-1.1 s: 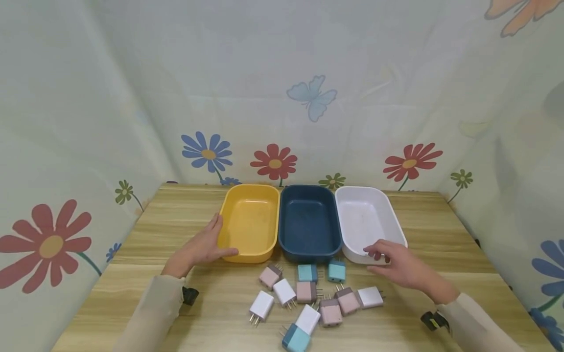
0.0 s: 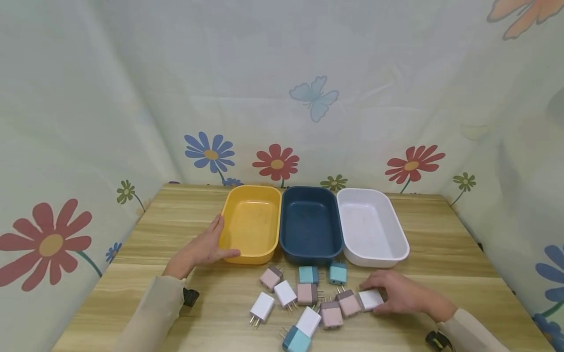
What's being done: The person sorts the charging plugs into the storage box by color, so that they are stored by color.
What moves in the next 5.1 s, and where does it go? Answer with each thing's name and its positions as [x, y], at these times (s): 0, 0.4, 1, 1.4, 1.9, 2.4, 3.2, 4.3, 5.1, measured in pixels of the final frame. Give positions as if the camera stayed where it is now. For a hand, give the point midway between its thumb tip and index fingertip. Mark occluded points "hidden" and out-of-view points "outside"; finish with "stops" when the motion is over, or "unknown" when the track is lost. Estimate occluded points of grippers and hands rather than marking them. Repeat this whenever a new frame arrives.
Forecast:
white charging plug: [371, 299] [371, 294] [357, 277] [347, 264] [333, 252] [319, 245] [293, 240] [276, 233] [270, 227]
right hand: [358, 297] [359, 291] [346, 276] [336, 266] [322, 253] [308, 245] [283, 240] [267, 235] [263, 228]

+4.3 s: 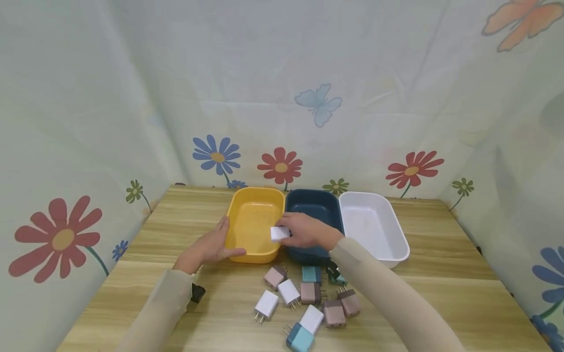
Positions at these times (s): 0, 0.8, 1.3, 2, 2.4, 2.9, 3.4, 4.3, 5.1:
white charging plug: [280, 233] [275, 226] [276, 224] [277, 220] [277, 218] [252, 223] stops
right hand: [272, 234] [267, 228] [269, 225] [270, 219] [270, 216] [275, 211] [288, 215] [301, 255] [307, 295]

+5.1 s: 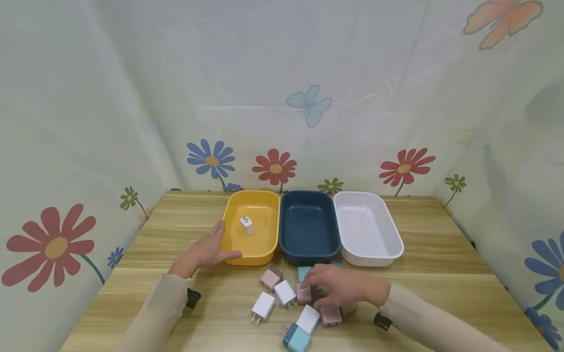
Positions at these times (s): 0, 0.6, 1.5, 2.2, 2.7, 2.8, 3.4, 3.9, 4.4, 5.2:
white charging plug: [308, 319] [308, 319] [309, 319] [308, 319] [307, 313] [307, 310] [307, 290] [305, 274] [304, 260] [295, 246]
right hand: [302, 294] [300, 310] [300, 316] [300, 318] [299, 311] [299, 307] [301, 288] [299, 273] [296, 261] [288, 246]

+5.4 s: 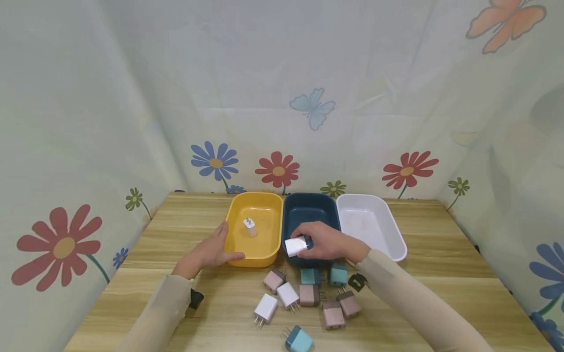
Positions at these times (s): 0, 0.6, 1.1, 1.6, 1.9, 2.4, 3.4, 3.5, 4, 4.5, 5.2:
white charging plug: [296, 245] [293, 237] [284, 235] [279, 233] [278, 232] [276, 229] [274, 225] [274, 225] [275, 223] [255, 233] [255, 233]
right hand: [289, 245] [285, 238] [278, 235] [272, 233] [272, 232] [270, 229] [269, 224] [269, 224] [269, 220] [271, 214] [277, 219]

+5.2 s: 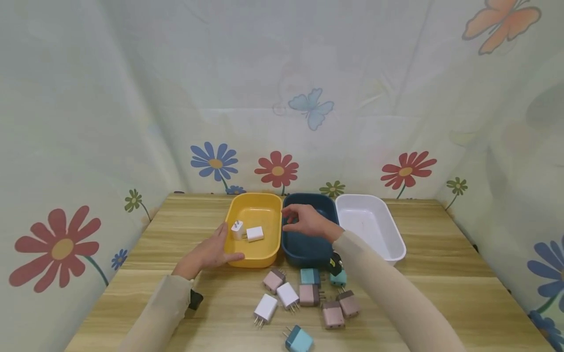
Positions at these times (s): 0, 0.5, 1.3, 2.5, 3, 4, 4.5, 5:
right hand: [276, 220] [281, 233] [282, 266] [281, 289] [280, 289] [279, 291] [278, 290] [278, 282]

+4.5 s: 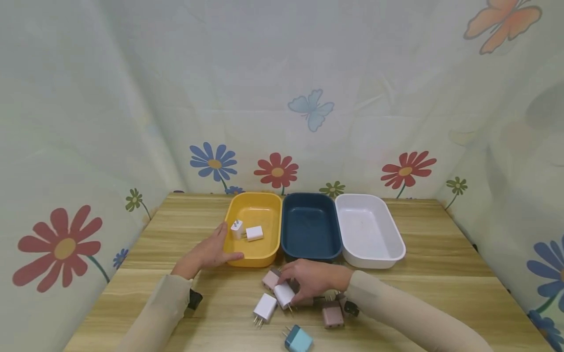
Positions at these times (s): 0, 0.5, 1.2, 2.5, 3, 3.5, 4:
white charging plug: [285, 294] [285, 286] [281, 264] [272, 235] [271, 233] [271, 229] [272, 225]
right hand: [279, 291] [279, 284] [274, 264] [266, 236] [264, 234] [265, 230] [266, 227]

